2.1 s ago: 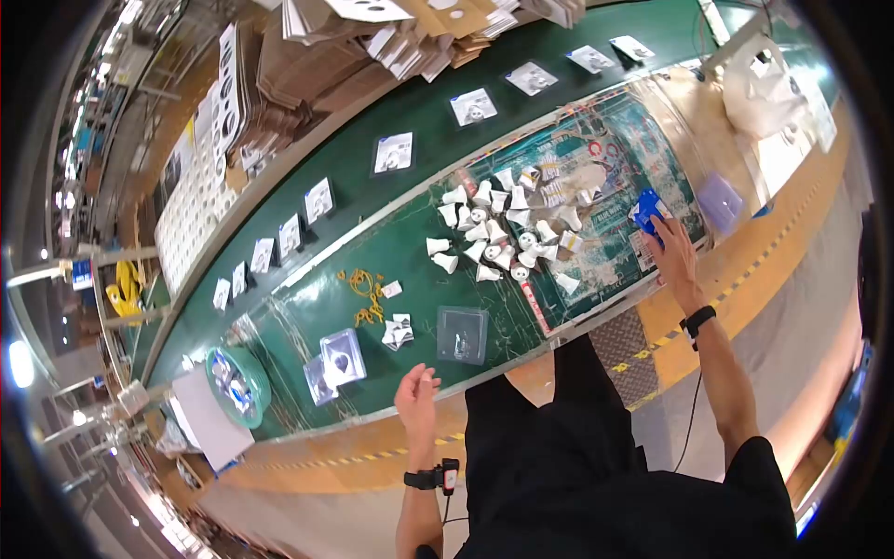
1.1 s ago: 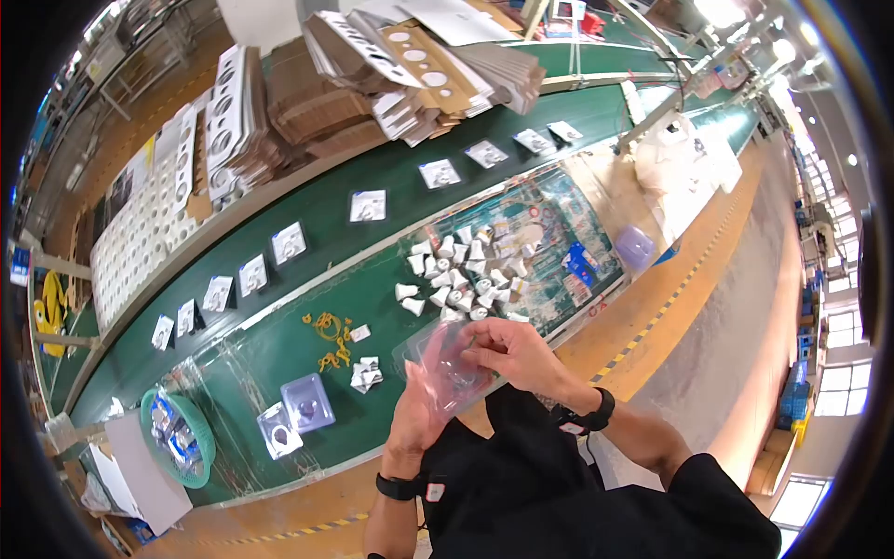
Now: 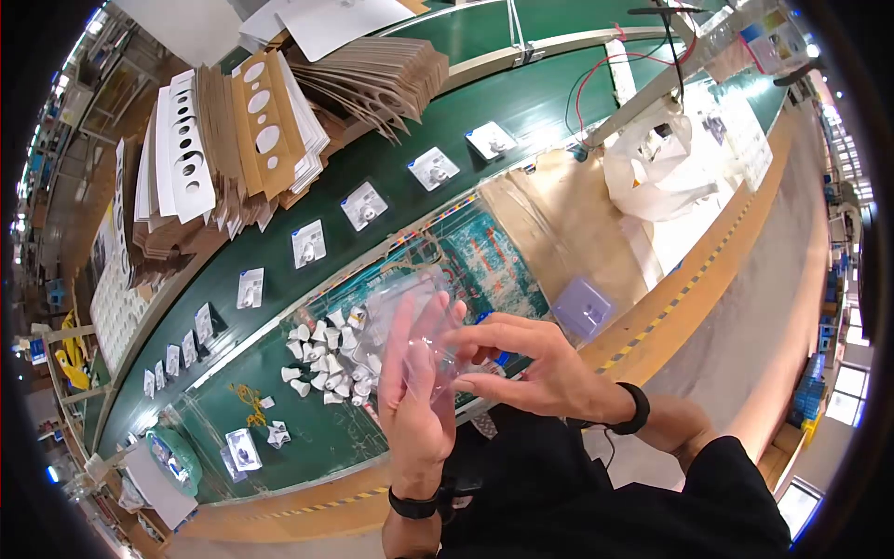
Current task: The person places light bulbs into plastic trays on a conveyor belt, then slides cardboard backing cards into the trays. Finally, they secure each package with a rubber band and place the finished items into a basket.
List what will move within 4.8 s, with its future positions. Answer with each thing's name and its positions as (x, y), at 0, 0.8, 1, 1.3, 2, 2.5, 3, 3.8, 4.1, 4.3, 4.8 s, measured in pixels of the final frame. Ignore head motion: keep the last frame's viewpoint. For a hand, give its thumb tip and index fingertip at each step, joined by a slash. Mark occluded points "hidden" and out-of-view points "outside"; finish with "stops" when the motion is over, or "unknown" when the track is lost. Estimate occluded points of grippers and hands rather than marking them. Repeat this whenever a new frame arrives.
clear plastic blister tray: (441, 352) (489, 141) stops
clear plastic blister tray: (419, 335) (417, 297) (413, 290) (424, 265) (433, 169) stops
clear plastic blister tray: hidden hidden hidden hidden hidden hidden (596, 294) (325, 515) (315, 539) (325, 538) (303, 527)
left hand: (417, 347)/(408, 299) (414, 309)/(423, 302) (409, 298)/(414, 288) (419, 277)/(420, 273) (411, 309)/(415, 300) (436, 315)/(441, 306) (532, 338)/(529, 328) (268, 501)/(312, 457) (281, 539)/(305, 482) (292, 542)/(315, 482) (318, 542)/(265, 484)
right hand: (467, 389)/(456, 351) (500, 147)/(500, 142) (500, 148)/(499, 143) (461, 213)/(456, 211) (441, 161)/(452, 146) (565, 256)/(568, 225) (597, 330)/(612, 282) (369, 554)/(340, 546) outside outside/(342, 556) outside/(323, 537)

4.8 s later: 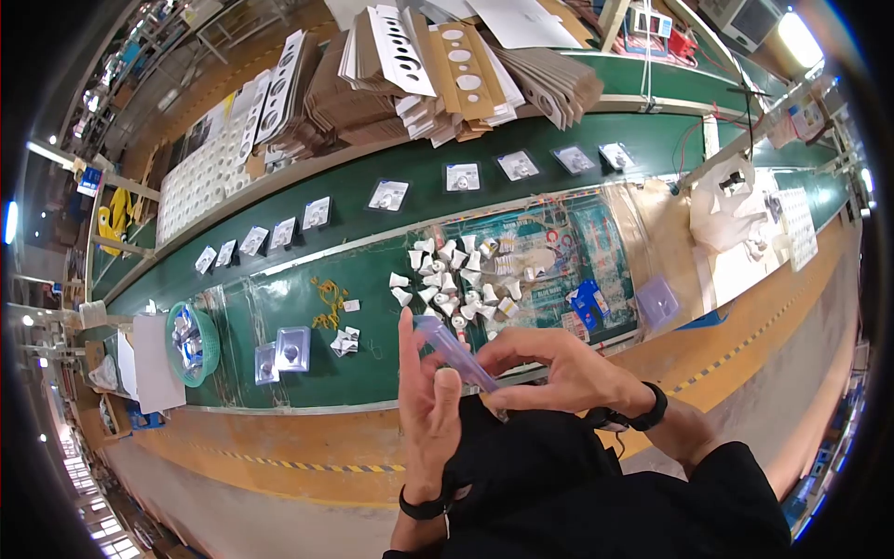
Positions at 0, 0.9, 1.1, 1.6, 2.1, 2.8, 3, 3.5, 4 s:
clear plastic blister tray: hidden hidden hidden hidden hidden (442, 233) (503, 177) (511, 166) (512, 157)
clear plastic blister tray: (455, 356) (316, 323) (325, 318) (377, 274) (373, 274) (407, 268) (419, 273) (426, 300) (450, 269)
left hand: (474, 372)/(406, 315) (308, 356)/(324, 284) (318, 349)/(333, 278) (388, 292)/(374, 235) (382, 294)/(364, 237) (381, 269)/(414, 237) (405, 269)/(422, 244) (417, 293)/(420, 284) (442, 265)/(449, 263)
right hand: (497, 423)/(478, 371) (324, 381)/(331, 359) (335, 370)/(337, 355) (393, 320)/(398, 298) (396, 302)/(400, 298) (464, 261)/(464, 240) (523, 208)/(522, 191) (526, 184)/(524, 172) (526, 167)/(523, 160)

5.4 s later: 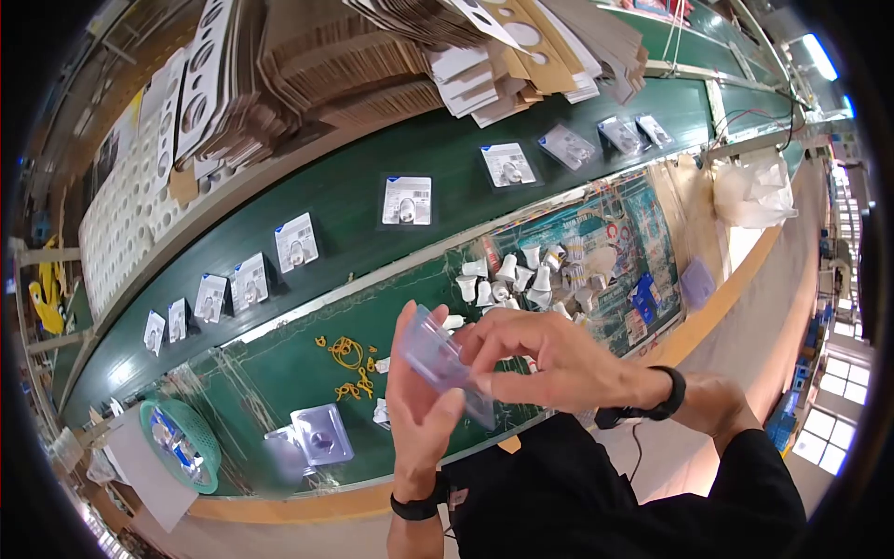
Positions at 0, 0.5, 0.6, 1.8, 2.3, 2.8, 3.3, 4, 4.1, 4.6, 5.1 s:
clear plastic blister tray: hidden hidden hidden hidden hidden hidden (370, 407) (426, 199) (407, 198) stops
clear plastic blister tray: (444, 363) (472, 373) (488, 362) (388, 387) (303, 446) (284, 441) (313, 448) (298, 443) (286, 444) (262, 434) (234, 440)
left hand: (458, 388)/(408, 308) (461, 399)/(461, 313) (469, 387)/(463, 306) (397, 406)/(376, 332) (329, 449)/(312, 370) (305, 434)/(316, 364) (349, 452)/(307, 360) (290, 425)/(313, 382) (281, 430)/(303, 389) (247, 423)/(282, 383) (223, 425)/(256, 373)
right hand: (486, 388)/(482, 382) (509, 393)/(490, 357) (521, 380)/(503, 344) (435, 439)/(423, 385) (382, 415)/(378, 405) (351, 443)/(341, 420) (388, 421)/(376, 400) (427, 231)/(434, 215) (409, 216)/(416, 204) (398, 216)/(405, 200) (296, 471)/(303, 430)

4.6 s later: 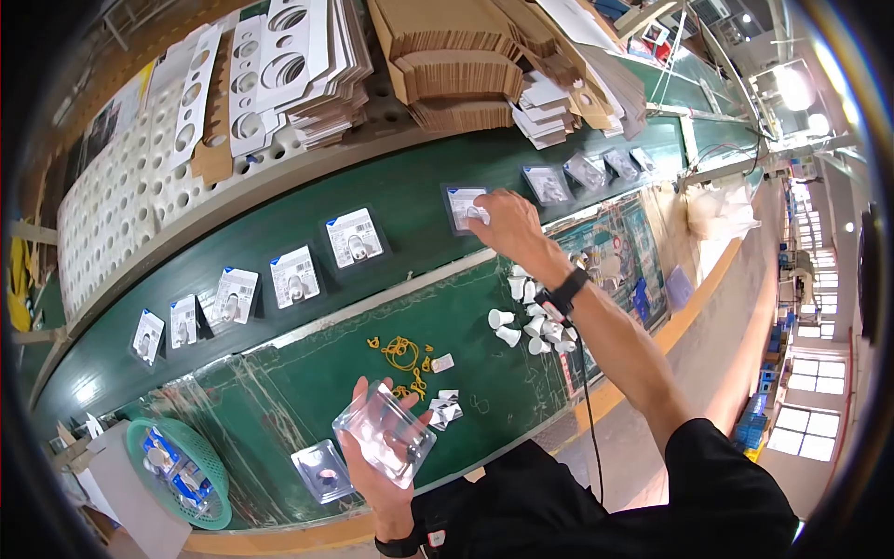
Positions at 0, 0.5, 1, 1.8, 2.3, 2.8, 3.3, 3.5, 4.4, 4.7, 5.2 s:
clear plastic blister tray: hidden hidden (360, 446) (349, 367) (352, 238) stops
clear plastic blister tray: (384, 433) (385, 417) (355, 449) (314, 431) (286, 432) (272, 421) (254, 372) (287, 283) (295, 276) stops
left hand: (335, 430)/(362, 381) (334, 431)/(353, 367) (384, 494)/(330, 412) (326, 455)/(307, 414) (279, 457)/(292, 443) (261, 457)/(277, 450) (244, 432)/(261, 410) (261, 442)/(272, 420) (353, 487)/(360, 463) (547, 451)/(533, 432) (667, 400)/(651, 389)
right hand: (473, 216)/(478, 203) (431, 467)/(415, 424) (399, 509)/(384, 471) (372, 417)/(365, 381) (353, 256)/(356, 241) (288, 444)/(296, 425) (270, 410)/(264, 385) (294, 308)/(301, 295) (558, 295)/(561, 294) (676, 298)/(692, 280) (681, 303)/(694, 274)

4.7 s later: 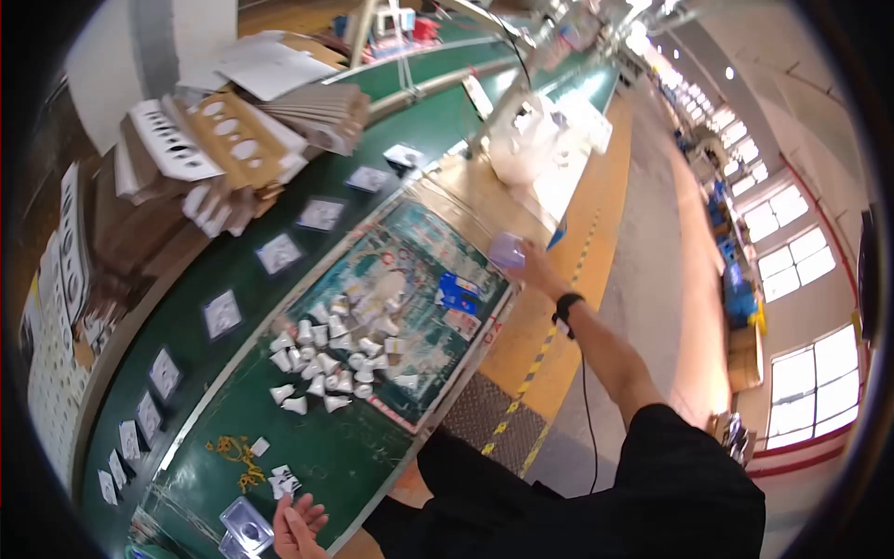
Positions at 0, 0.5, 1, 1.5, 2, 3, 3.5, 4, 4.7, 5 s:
stack of clear plastic trays: (507, 252) (510, 249) (512, 252) (511, 256) (506, 245) (477, 393) outside hidden hidden hidden
clear plastic blister tray: hidden hidden hidden hidden hidden hidden hidden hidden (119, 495) (109, 462)
left hand: (289, 508)/(291, 491) (452, 419)/(433, 410) (471, 401)/(455, 393) (497, 374)/(480, 367) (501, 363)/(485, 357) (516, 413)/(419, 377) outside unknown
right hand: (503, 269)/(516, 238) (518, 268)/(520, 229) (521, 270)/(524, 229) (521, 263)/(521, 247) (511, 261)/(516, 243) (534, 423)/(474, 383) outside outside (133, 498)/(131, 487) (123, 469)/(122, 459)

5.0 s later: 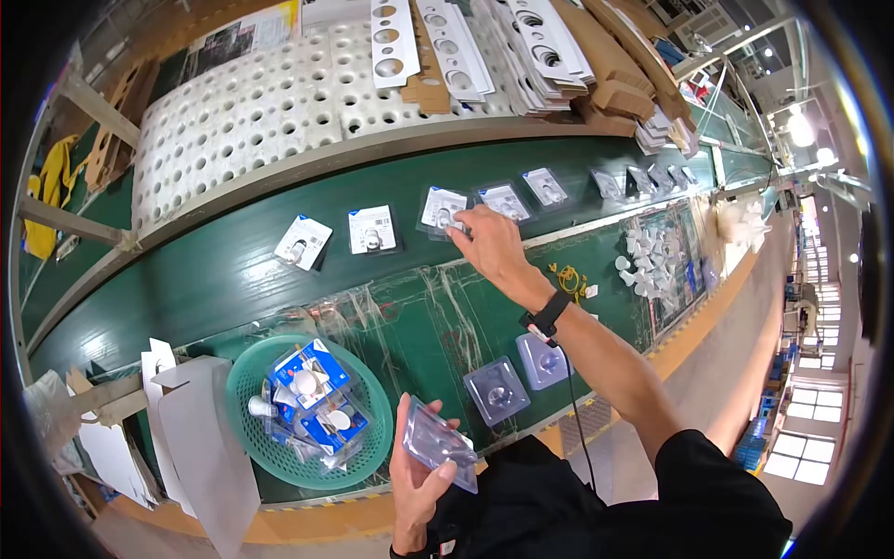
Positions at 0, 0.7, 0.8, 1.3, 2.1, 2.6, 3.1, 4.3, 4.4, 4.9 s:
stack of clear plastic trays: (440, 443) (421, 432) (422, 429) (468, 441) (466, 457) (504, 476) (452, 476) (348, 481) (319, 481) (297, 473)
clear plastic blister tray: hidden hidden hidden hidden hidden hidden (455, 472) (383, 327) (386, 239) (364, 235)
left hand: (452, 461)/(402, 398) (426, 450)/(379, 388) (417, 449)/(383, 381) (480, 477)/(402, 384) (498, 496)/(411, 397) (530, 505)/(451, 406) (484, 509)/(398, 421) (346, 501)/(298, 433) (317, 506)/(275, 437) (284, 491)/(266, 437)
right hand: (452, 232)/(458, 221) (446, 233)/(450, 222) (451, 232)/(453, 217) (514, 488)/(488, 436) (520, 505)/(483, 453) (554, 459)/(529, 453) (492, 482)/(463, 461) (426, 347)/(411, 326) (399, 258)/(399, 242) (374, 248)/(374, 236)

